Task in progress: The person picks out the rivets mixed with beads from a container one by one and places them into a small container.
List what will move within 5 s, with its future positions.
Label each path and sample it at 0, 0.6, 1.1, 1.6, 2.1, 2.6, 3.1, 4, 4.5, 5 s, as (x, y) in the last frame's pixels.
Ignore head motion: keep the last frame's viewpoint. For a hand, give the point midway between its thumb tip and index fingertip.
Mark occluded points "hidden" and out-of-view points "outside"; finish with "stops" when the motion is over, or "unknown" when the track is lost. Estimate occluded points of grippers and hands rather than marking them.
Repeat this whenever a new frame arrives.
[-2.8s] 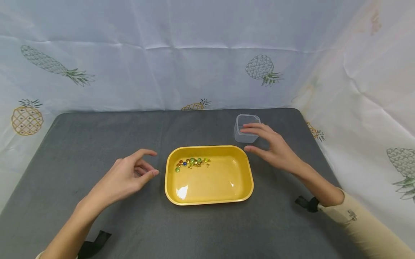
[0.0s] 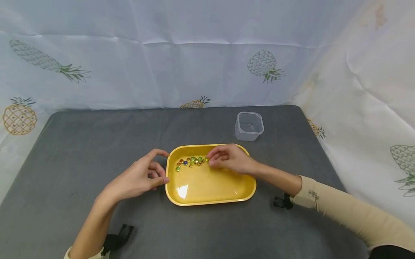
small gold rivet: hidden hidden hidden hidden hidden (207, 168) (207, 170) (209, 157) (214, 140) (225, 128)
right hand: (209, 164) (208, 166) (209, 167) (208, 167) (208, 167) (208, 169) (208, 172) (209, 158) (215, 141) (227, 129)

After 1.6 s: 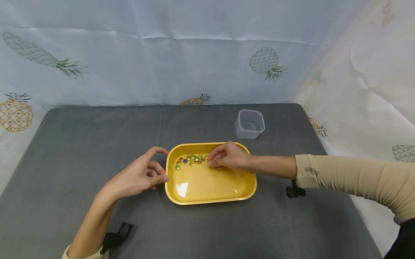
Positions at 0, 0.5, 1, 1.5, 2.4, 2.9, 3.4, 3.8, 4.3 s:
small gold rivet: hidden hidden (207, 167) (207, 168) (209, 156) (215, 139) (226, 126) (239, 115) (248, 114)
right hand: (208, 165) (208, 166) (208, 168) (208, 170) (210, 157) (216, 139) (228, 127) (241, 115) (250, 114)

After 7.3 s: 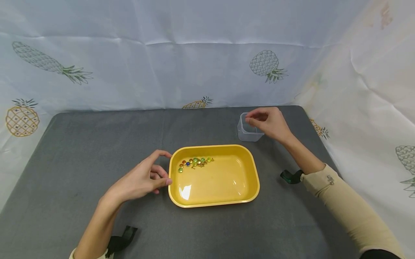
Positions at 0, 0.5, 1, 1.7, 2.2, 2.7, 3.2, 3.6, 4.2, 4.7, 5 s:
right hand: (247, 120) (243, 119) (237, 120) (215, 132) (198, 147) (191, 158) (190, 170) (190, 172) (194, 174) stops

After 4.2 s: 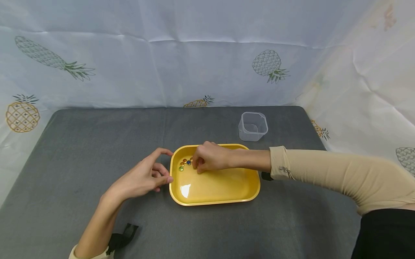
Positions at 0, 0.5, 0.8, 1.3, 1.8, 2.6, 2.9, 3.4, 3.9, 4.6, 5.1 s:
small gold rivet: hidden hidden hidden hidden (193, 165) (196, 158) (199, 150) (208, 134) (220, 120) (243, 105) (254, 104)
right hand: (195, 172) (195, 174) (196, 174) (195, 173) (192, 169) (195, 162) (199, 154) (210, 137) (222, 123) (245, 105) (257, 104)

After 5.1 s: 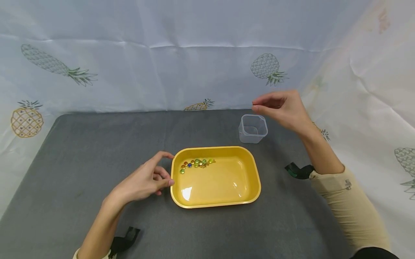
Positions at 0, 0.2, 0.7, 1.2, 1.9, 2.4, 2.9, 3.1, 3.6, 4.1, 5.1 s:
small gold rivet: (253, 106) (255, 108) (257, 115) (256, 118) (254, 122) (254, 122) (255, 123) (254, 123) hidden hidden hidden
right hand: (256, 107) (259, 108) (260, 116) (260, 119) (258, 123) (257, 123) (257, 123) (257, 123) (258, 124) (257, 124) (249, 124)

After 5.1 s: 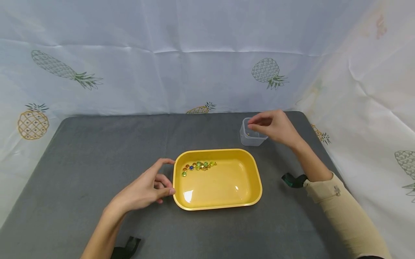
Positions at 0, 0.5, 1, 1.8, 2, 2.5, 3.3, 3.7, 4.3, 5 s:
right hand: (250, 127) (237, 137) (226, 136) (206, 145) (203, 149) (196, 160) (196, 170) (198, 171) (200, 173) (202, 176)

